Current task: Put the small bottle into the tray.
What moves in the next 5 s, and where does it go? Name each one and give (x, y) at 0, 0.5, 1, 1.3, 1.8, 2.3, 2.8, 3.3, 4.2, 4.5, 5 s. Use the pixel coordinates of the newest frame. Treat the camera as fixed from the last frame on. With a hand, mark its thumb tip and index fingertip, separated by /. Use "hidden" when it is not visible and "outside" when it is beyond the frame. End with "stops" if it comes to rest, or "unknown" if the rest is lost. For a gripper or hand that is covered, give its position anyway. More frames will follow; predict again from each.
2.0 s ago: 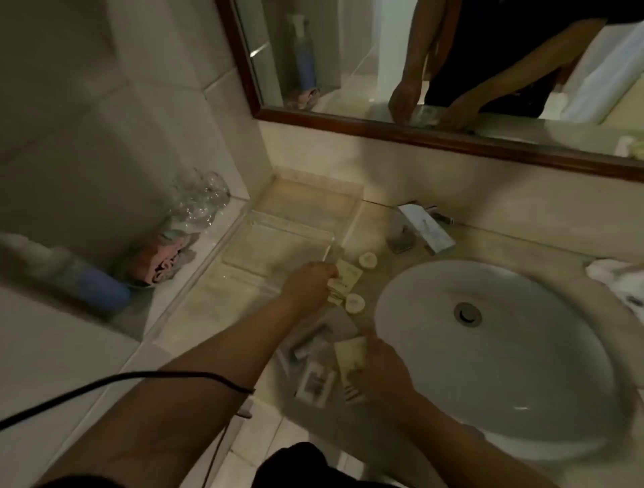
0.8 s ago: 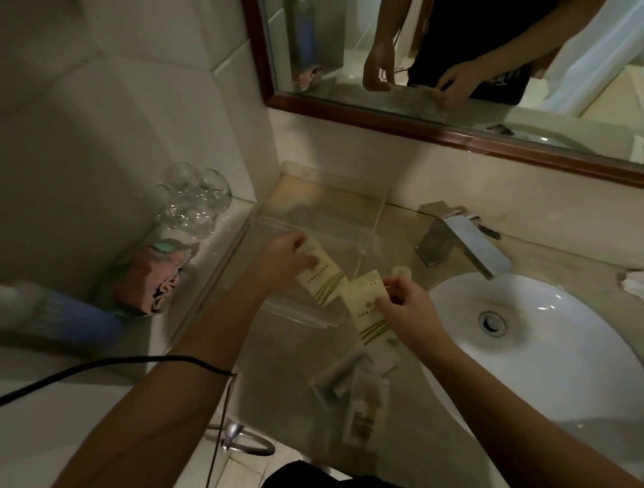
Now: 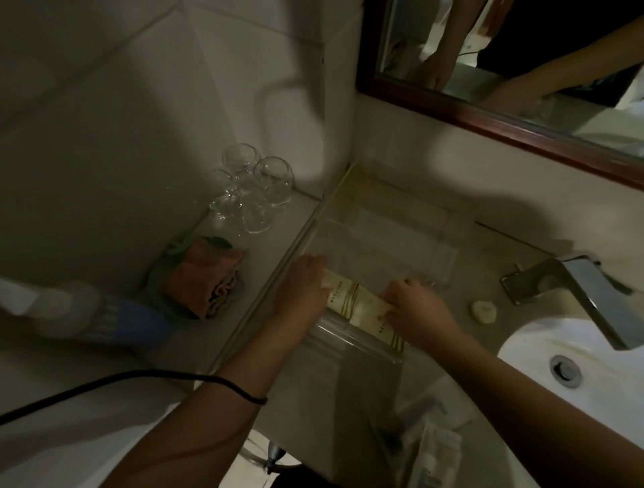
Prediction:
small yellow striped sachet: (338, 293) (348, 300) (325, 287) stops
small yellow striped sachet: (374, 316) (372, 314) (383, 317) (367, 304) stops
small round white soap: (471, 373) (471, 373) (471, 373) (471, 373) (471, 373) (478, 377) (465, 361) (388, 329) (404, 337) stops
small round white soap: (484, 312) (484, 312) (484, 312) (484, 312) (484, 312) (484, 312) (474, 313) (441, 312) (404, 310) stops
left hand: (326, 289)/(324, 262) (342, 303)/(350, 284) (367, 321)/(370, 307) (408, 398)/(405, 387) (436, 415)/(423, 396) (473, 394)/(477, 359) (471, 372)/(470, 342) (400, 344)/(398, 315) (409, 348)/(405, 332) (403, 342)/(398, 325) (402, 343)/(394, 322)
right hand: (389, 311)/(387, 298) (383, 320)/(385, 295) (418, 325)/(416, 310) (430, 433)/(433, 413) (477, 401)/(482, 383) (500, 340)/(500, 314) (481, 327)/(479, 307) (438, 327)/(441, 293) (412, 317)/(396, 298) (411, 319)/(393, 303) (410, 317)/(394, 296)

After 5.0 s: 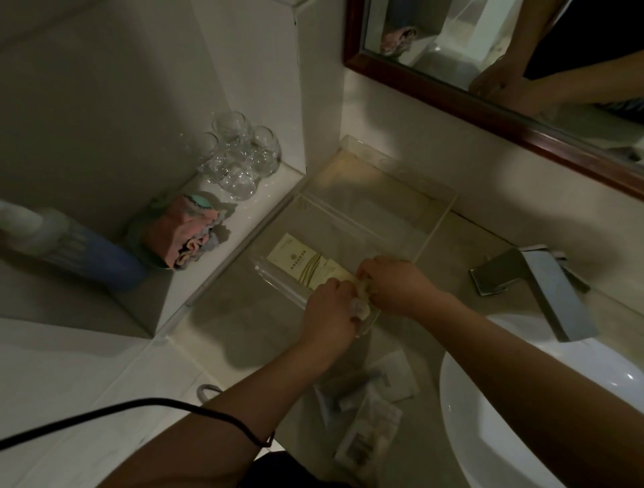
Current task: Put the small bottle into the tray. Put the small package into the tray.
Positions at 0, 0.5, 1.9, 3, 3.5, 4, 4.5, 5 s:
translucent razor packet: (365, 385) (365, 385) (365, 385) (365, 385) (368, 385) (345, 386) (310, 258) (300, 255)
clear cotton swab packet: (368, 433) (368, 433) (368, 433) (368, 433) (372, 441) (382, 376) (351, 270) (323, 266)
left hand: (357, 315)/(353, 295) (358, 314)/(361, 287) (340, 309)/(343, 277) (328, 341)/(336, 335) (359, 404)/(343, 391) (318, 394)/(323, 382) (276, 262)/(289, 254) (285, 260)/(298, 248)
right hand: (370, 293)/(359, 272) (369, 285)/(361, 276) (369, 273)/(352, 269) (360, 356)/(361, 349) (377, 447)/(373, 423) (389, 376)/(403, 384) (371, 268)/(368, 256) (342, 262)/(341, 256)

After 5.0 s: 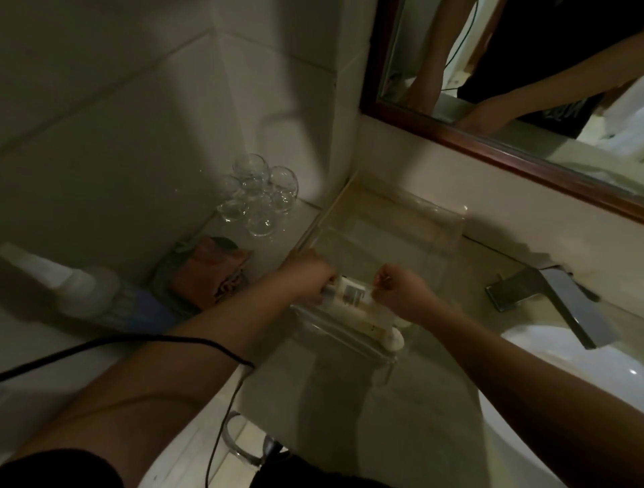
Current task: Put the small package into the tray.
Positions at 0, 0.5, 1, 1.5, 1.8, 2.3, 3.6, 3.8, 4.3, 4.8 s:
translucent razor packet: (331, 288) (327, 291) (323, 294) stops
clear cotton swab packet: (356, 297) (346, 304) (338, 304) (349, 307) stops
left hand: (320, 294)/(329, 281) (332, 288)/(331, 280) (332, 288)/(331, 284) (451, 348)/(444, 338) outside outside outside outside outside outside
right hand: (377, 292)/(376, 287) (363, 310)/(361, 302) (346, 321)/(346, 302) (475, 397)/(477, 365) outside outside outside outside outside outside

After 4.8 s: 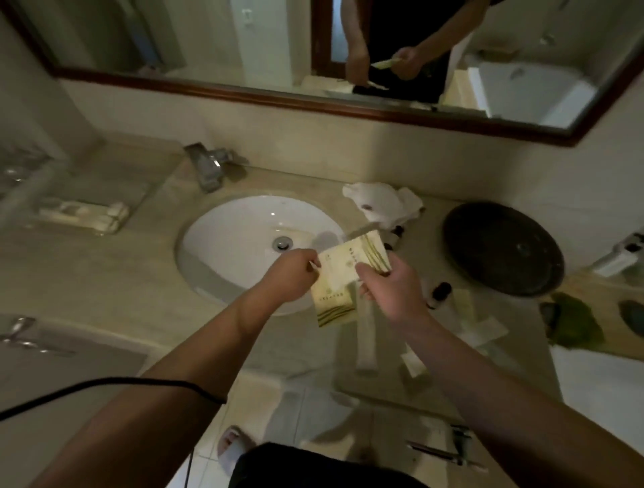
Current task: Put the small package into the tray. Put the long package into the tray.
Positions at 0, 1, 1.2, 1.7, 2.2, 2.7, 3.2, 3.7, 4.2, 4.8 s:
yellow striped flat packet: (332, 299) (50, 209) (51, 197) (66, 187) (64, 185) (71, 189) stops
yellow striped flat packet: (354, 259) (97, 189) (99, 185) (99, 192) (97, 194) (105, 195) stops
left hand: (312, 271)/(320, 270) (14, 208)/(18, 205) (15, 198)/(22, 193) (35, 184)/(40, 180) (50, 187)/(66, 180) (67, 199)/(82, 196) (69, 196)/(83, 192) (67, 194)/(81, 191) (111, 188)/(127, 186) (293, 270)/(310, 262)
right hand: (360, 265)/(361, 260) (95, 191)/(103, 191) (100, 188)/(97, 184) (95, 193)/(91, 192) (78, 194)/(104, 188) (67, 207)/(90, 195) (63, 204)/(91, 191) (60, 203)/(87, 192) (127, 212)/(152, 199) (323, 294)/(351, 282)

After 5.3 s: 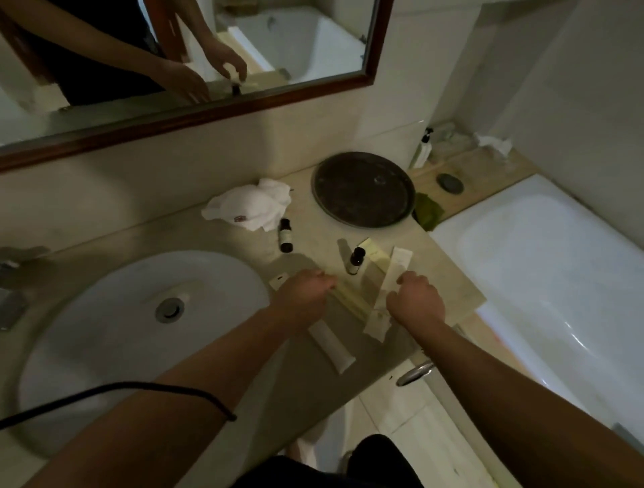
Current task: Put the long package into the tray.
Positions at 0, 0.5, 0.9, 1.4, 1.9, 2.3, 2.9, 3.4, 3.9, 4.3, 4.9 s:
long yellow packet: (350, 299) (361, 301) (369, 301) (363, 291) (285, 301) outside outside outside outside outside outside
long yellow packet: (382, 261) (391, 257) (416, 245) (421, 223) (321, 226) (94, 354) outside outside outside outside outside
left hand: (322, 296)/(333, 282) (345, 298)/(355, 281) (351, 302)/(350, 283) (344, 294)/(348, 294) (263, 310)/(262, 309) outside outside outside outside outside outside
right hand: (391, 290)/(402, 282) (401, 279)/(411, 286) (430, 263)/(442, 274) (437, 245)/(446, 253) (352, 240)/(358, 247) (152, 349)/(159, 363) outside outside outside outside outside

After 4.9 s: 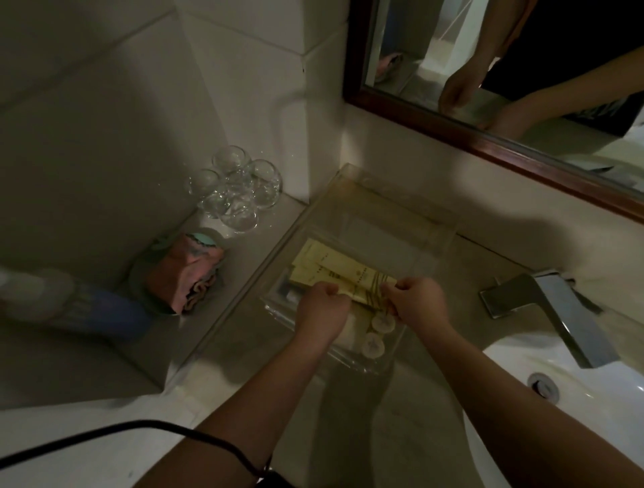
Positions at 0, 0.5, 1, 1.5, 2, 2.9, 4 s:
long yellow packet: (332, 282) (329, 278) (324, 275) (332, 276) (339, 284) (355, 312) (355, 312)
long yellow packet: (347, 268) (343, 266) (336, 262) (335, 260) (350, 271) stops
left hand: (344, 296)/(341, 283) (340, 288)/(332, 283) (344, 293)/(335, 291) (336, 286)/(319, 260) (325, 282)/(324, 265) outside outside
right hand: (385, 284)/(390, 304) (365, 296)/(373, 296) (373, 283)/(362, 281) (361, 273)/(355, 277) (403, 294)/(400, 281) outside outside

